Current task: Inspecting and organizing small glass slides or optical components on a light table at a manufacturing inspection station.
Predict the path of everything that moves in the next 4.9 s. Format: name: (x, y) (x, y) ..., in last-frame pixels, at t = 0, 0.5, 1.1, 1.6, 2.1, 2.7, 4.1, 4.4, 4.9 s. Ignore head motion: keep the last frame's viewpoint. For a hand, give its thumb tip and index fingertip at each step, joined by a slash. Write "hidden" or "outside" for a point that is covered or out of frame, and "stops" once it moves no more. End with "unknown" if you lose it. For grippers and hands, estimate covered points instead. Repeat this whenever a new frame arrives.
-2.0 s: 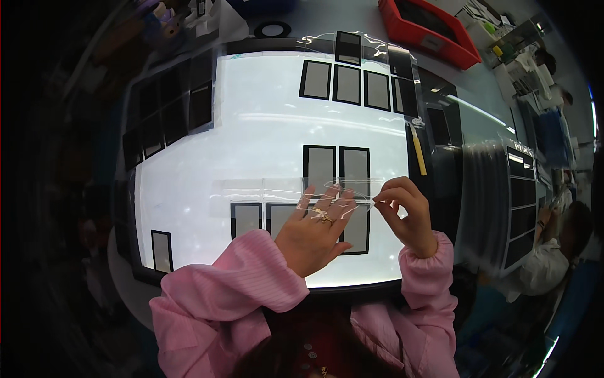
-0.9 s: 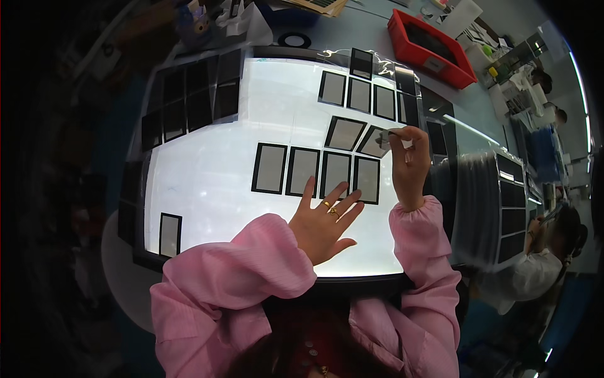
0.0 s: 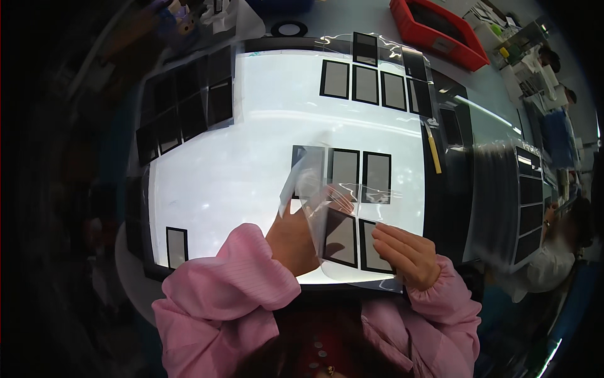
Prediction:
clear film sheet with six black-framed glass panels: (330, 191) (328, 165) (332, 193) (325, 164) (331, 148) (316, 161) (329, 174) stops
black-framed glass panel: hidden hidden hidden hidden hidden hidden (360, 202) (346, 205) (301, 284)
small clear protective film: hidden hidden hidden hidden hidden hidden hidden (338, 261) (308, 304)
left hand: (339, 243)/(348, 203) (342, 248)/(349, 207) (341, 246)/(352, 208) (325, 213)/(320, 181) (335, 221)/(329, 160) (282, 177)/(278, 153) (355, 232)/(356, 196) (327, 236)/(342, 219) (301, 303)/(297, 291)
right hand: (380, 250)/(374, 242) (381, 209)/(382, 192) (397, 237)/(395, 229) (397, 173)/(392, 161) (396, 141)/(397, 150) (408, 144)/(407, 118) (363, 251)/(355, 249) (339, 283)/(334, 252) (329, 288)/(314, 268)

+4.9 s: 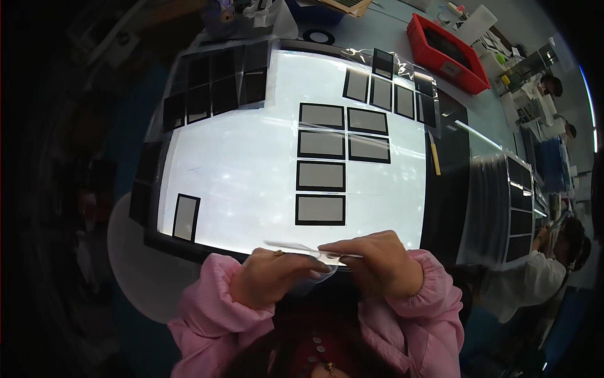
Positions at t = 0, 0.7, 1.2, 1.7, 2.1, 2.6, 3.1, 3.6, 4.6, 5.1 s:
black-framed glass panel: (316, 251) (378, 168) (366, 180) (363, 168) (368, 175) (386, 162) (370, 180) stops
left hand: (311, 273)/(311, 259) (106, 216)/(100, 204) (362, 192)/(364, 192) (353, 180)/(361, 181) (362, 199)/(373, 184) (362, 215)/(365, 187) (325, 209)/(331, 174) unknown
right hand: (342, 257)/(332, 234) (410, 179)/(388, 168) (367, 220)/(372, 199) (371, 212)/(385, 177) (355, 219)/(377, 177) (390, 199)/(398, 172) (386, 208)/(382, 191) (383, 206)/(378, 191) stops

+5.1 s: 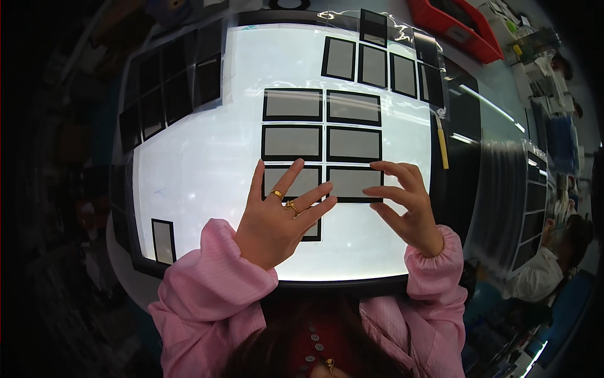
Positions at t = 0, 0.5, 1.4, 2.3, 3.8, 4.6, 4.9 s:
black-framed glass panel: (163, 242) (163, 242) (163, 242) (163, 242) (258, 267) (376, 220) (369, 227)
clear film sheet with four black-framed glass panels: (121, 208) (121, 208) (133, 198) (100, 235) (199, 203) (157, 179) (145, 200)
left hand: (307, 218)/(329, 196) (303, 215)/(328, 199) (124, 235)/(123, 234) (92, 273)/(95, 263) (206, 261)/(213, 222) (140, 236)/(116, 205) (115, 230)/(89, 195)
right hand: (377, 207)/(368, 194) (376, 202)/(374, 184) (386, 189)/(380, 180) (265, 240)/(242, 221) (270, 273)/(236, 262) (399, 215)/(396, 219) (390, 212)/(393, 225)

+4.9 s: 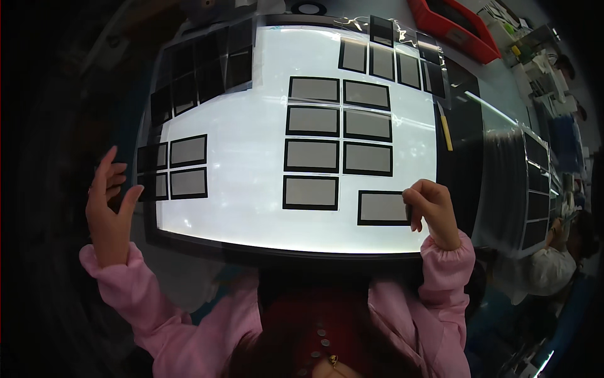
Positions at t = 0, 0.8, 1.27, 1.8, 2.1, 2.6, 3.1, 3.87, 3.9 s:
black-framed glass panel: (384, 208) (371, 203) (371, 202) (371, 202) (371, 201) stops
left hand: (136, 191)/(117, 150) (332, 207)/(339, 202) (333, 209)/(344, 202) (333, 208)/(341, 203) (330, 208)/(343, 200) (331, 208)/(346, 201) (331, 213)/(342, 204) (329, 217)/(348, 205) (329, 216)/(349, 205)
right hand: (405, 189)/(407, 203) (393, 183)/(394, 199) (392, 182)/(394, 198) (392, 182)/(393, 198) (391, 182)/(393, 198) (390, 182)/(393, 198) (388, 184)/(391, 200) (404, 178)/(408, 185) (411, 174)/(415, 178)

